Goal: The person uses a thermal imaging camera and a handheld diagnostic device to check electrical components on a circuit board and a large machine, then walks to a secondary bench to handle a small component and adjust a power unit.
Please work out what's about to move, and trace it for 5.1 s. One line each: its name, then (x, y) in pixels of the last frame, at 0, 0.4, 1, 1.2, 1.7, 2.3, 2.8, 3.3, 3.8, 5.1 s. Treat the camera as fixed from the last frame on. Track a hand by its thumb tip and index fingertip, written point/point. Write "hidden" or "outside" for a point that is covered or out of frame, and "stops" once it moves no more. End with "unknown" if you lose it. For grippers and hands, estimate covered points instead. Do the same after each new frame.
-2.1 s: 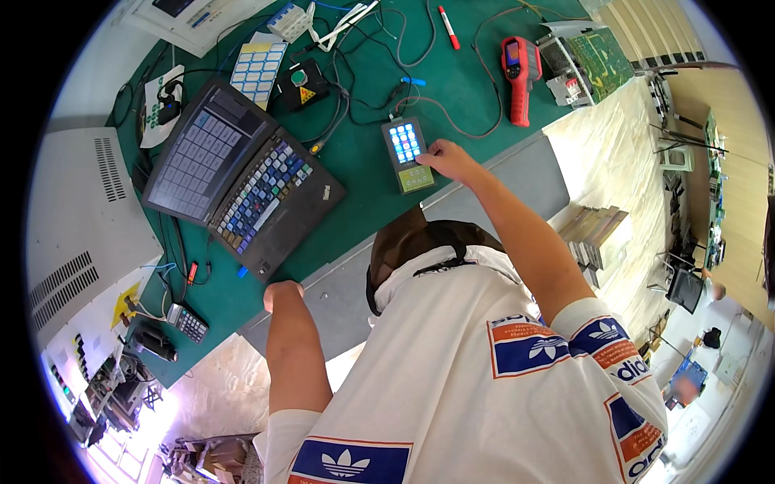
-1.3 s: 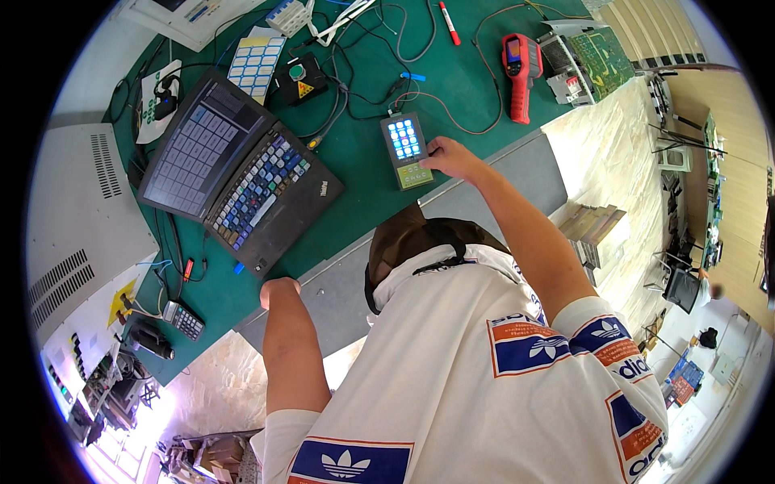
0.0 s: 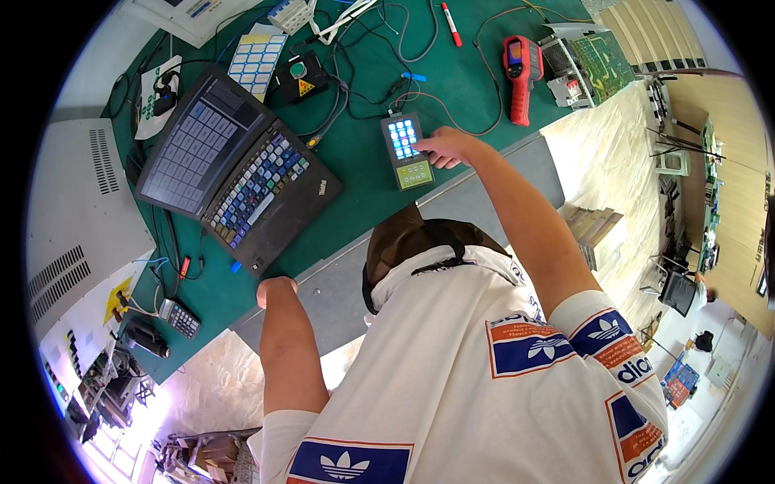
right hand: (414, 150)/(431, 154) (422, 181)/(428, 150) stops

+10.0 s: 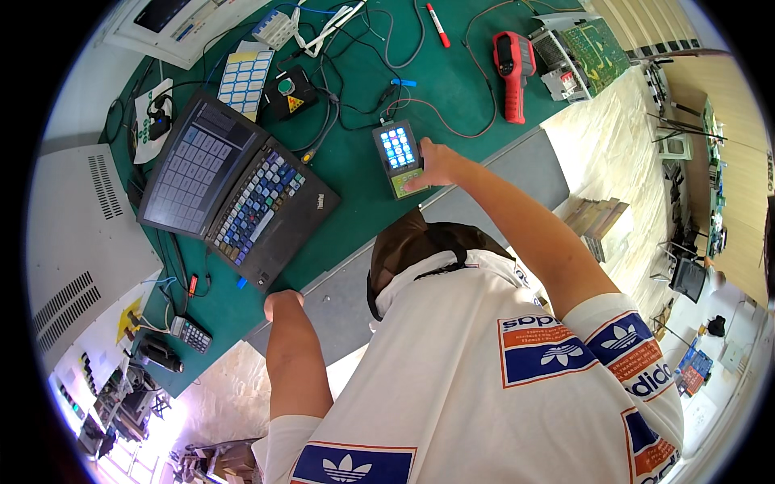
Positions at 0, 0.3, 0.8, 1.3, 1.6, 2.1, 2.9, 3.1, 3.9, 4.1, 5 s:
handheld diagnostic device with screen and green keypad: (400, 159) (400, 158) (400, 158) (399, 159) (400, 160) (401, 160) (401, 159) (400, 161) (385, 157) stops
right hand: (410, 189)/(425, 152) (410, 189)/(426, 152) (408, 191)/(426, 153) (409, 190)/(425, 154) (410, 190)/(426, 153) (409, 190)/(426, 154) (410, 190)/(427, 154) (412, 191)/(424, 155) (397, 190)/(408, 141) (395, 189)/(405, 146) (394, 188)/(403, 144)

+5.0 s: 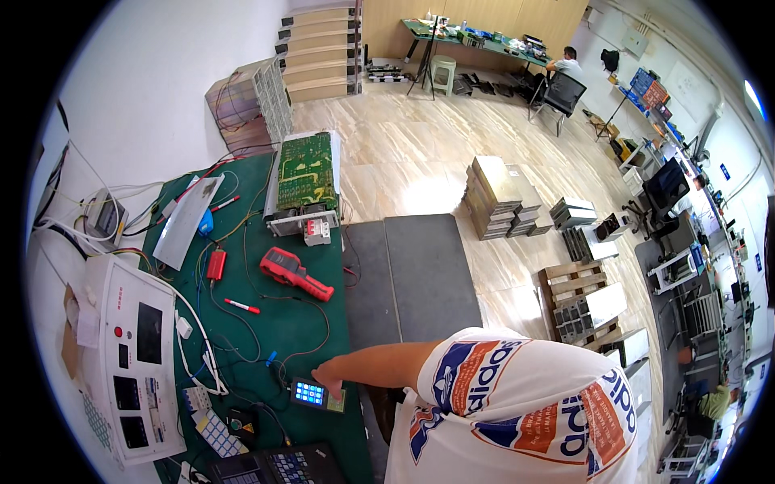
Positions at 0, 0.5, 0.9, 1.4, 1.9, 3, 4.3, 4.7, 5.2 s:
right hand: (343, 403)/(320, 375) (342, 404)/(321, 372) (344, 401)/(322, 371) (349, 397)/(331, 368) (349, 395)/(331, 367) (349, 389)/(331, 367) (348, 395)/(331, 367) (349, 391)/(330, 367) (352, 384)/(332, 368)

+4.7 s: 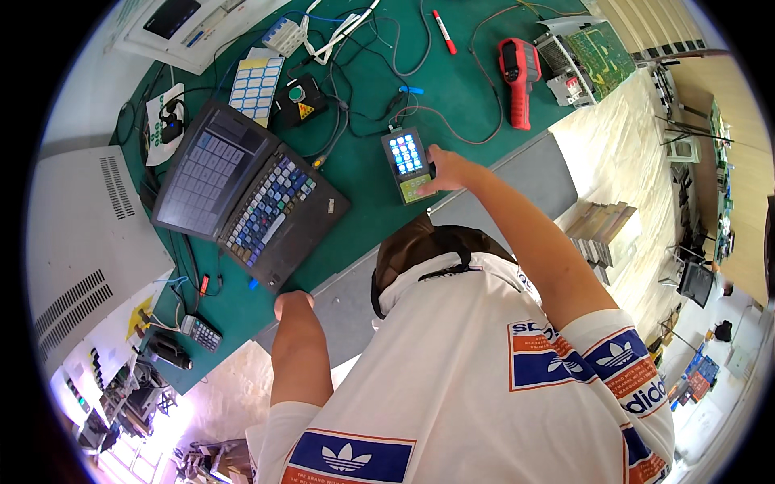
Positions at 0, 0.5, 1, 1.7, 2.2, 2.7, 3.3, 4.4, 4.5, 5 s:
right hand: (422, 192)/(430, 156) (432, 192)/(431, 160) (430, 192)/(431, 160) (426, 185)/(432, 159) (426, 186)/(432, 160) (412, 188)/(431, 156) (407, 186)/(432, 155) (427, 183)/(432, 160) (426, 183)/(432, 159) (422, 191)/(432, 160)

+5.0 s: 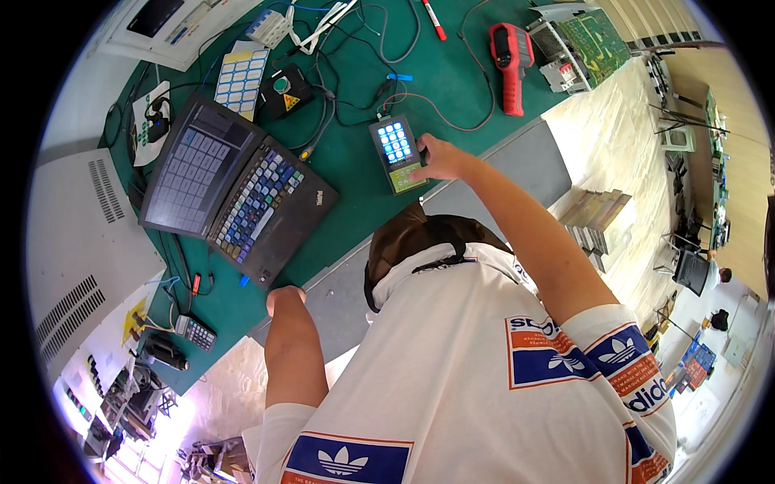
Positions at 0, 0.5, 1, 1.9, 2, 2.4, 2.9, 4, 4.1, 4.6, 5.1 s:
left hand: (277, 299)/(283, 298) (276, 301)/(279, 301) (278, 299)/(281, 298) (284, 295)/(289, 297) (292, 295)/(297, 300) (290, 299)/(295, 302) (276, 304)/(283, 311) (303, 308)/(301, 310) (301, 300)/(299, 302) (298, 305)/(297, 313) (299, 305)/(298, 314)
right hand: (413, 180)/(422, 148) (412, 179)/(422, 150) (412, 178)/(423, 149) (406, 165)/(420, 157) (413, 153)/(426, 150) (500, 143)/(483, 152) (502, 162)/(478, 162) (421, 105)/(432, 89) (337, 110)/(335, 88) (289, 114)/(284, 92) (286, 112)/(283, 91)

